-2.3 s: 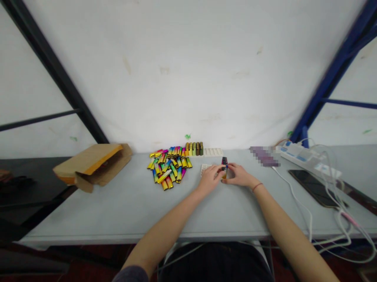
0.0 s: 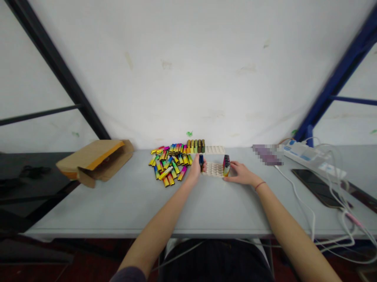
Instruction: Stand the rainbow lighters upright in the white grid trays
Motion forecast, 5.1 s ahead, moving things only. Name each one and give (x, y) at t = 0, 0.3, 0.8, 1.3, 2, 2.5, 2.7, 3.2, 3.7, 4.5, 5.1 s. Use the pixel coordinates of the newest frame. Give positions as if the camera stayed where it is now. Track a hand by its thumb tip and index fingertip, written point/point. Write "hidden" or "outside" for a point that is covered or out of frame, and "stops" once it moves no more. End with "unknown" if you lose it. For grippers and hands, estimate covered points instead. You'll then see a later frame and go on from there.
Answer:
rainbow lighter, blue top: (201, 162) (202, 163) (199, 163) (205, 160) (215, 157) (216, 159) stops
rainbow lighter, pink top: hidden hidden hidden hidden (182, 173) (182, 173) (182, 173) (182, 173) (189, 167) (199, 160) (195, 159)
left hand: (199, 149)/(204, 161) (199, 151)/(204, 164) (195, 156)/(199, 164) unknown

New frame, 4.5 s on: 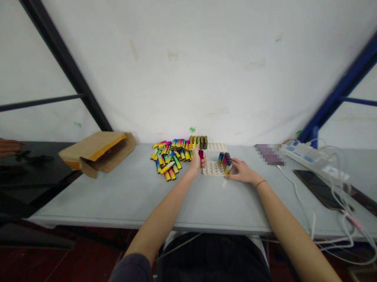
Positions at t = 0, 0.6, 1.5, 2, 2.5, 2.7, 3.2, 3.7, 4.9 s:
rainbow lighter, pink top: (201, 156) (197, 155) (208, 160) (220, 161) stops
rainbow lighter, orange top: hidden hidden hidden hidden hidden hidden hidden (182, 146) (196, 156)
left hand: (199, 142)/(203, 156) (193, 145)/(198, 156) (207, 149)/(208, 156) (220, 162)/(223, 158) (219, 161)/(222, 156) (202, 156)/(205, 153) (171, 169)/(175, 162) (189, 150)/(186, 143) (195, 150)/(197, 155)

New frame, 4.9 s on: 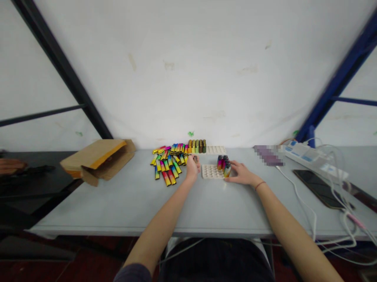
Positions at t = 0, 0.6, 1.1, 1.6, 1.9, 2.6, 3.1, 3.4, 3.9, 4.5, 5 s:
rainbow lighter, orange top: (196, 160) (194, 159) (194, 159) (212, 162) (217, 164) (220, 166) stops
left hand: (194, 154)/(196, 159) (192, 151)/(197, 159) (191, 152)/(194, 157) (217, 161)/(217, 160) (220, 165)/(222, 162) (194, 170)/(193, 165) (174, 183)/(179, 175) (173, 178)/(179, 174) (163, 160)/(155, 158) (177, 172)/(174, 165) (189, 187)/(189, 179)

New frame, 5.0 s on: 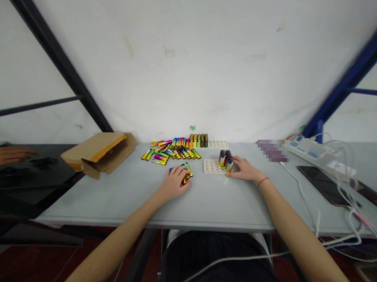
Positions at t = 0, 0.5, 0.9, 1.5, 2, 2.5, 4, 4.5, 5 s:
rainbow lighter, green top: (188, 168) (193, 170) (192, 165) (194, 160) (196, 156) (193, 157) (224, 164) stops
left hand: (190, 181)/(190, 174) (193, 176)/(195, 167) (194, 173)/(197, 170) (198, 156)/(199, 160) (193, 143)/(198, 157) (190, 149)/(194, 160) (223, 163)/(224, 160) (223, 163)/(225, 157) (191, 160)/(188, 159)

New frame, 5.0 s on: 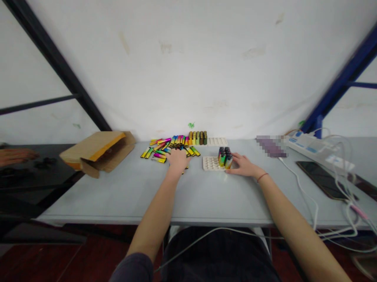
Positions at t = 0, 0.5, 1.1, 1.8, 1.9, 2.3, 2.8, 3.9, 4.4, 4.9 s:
rainbow lighter, blue top: hidden hidden (193, 161) (196, 153) (195, 151) (194, 151) (197, 153) (223, 161) stops
left hand: (190, 158)/(188, 156) (193, 164)/(191, 164) (192, 164)/(192, 160) (195, 140)/(199, 147) (193, 139)/(199, 150) (192, 146)/(195, 154) (193, 144)/(198, 155) (223, 162)/(224, 159) (213, 158)/(214, 157) (191, 166)/(181, 162)

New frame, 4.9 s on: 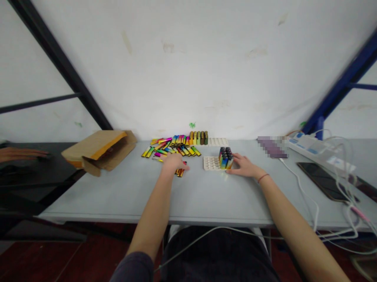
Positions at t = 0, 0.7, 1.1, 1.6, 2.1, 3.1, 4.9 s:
rainbow lighter, red top: (181, 170) (192, 158) (198, 151) (198, 152) (196, 152) (213, 151) (217, 154)
left hand: (191, 166)/(182, 162) (197, 152)/(195, 155) (195, 135)/(201, 148) (194, 143)/(198, 154) (191, 143)/(196, 154) (214, 152)/(216, 151) (192, 143)/(192, 146)

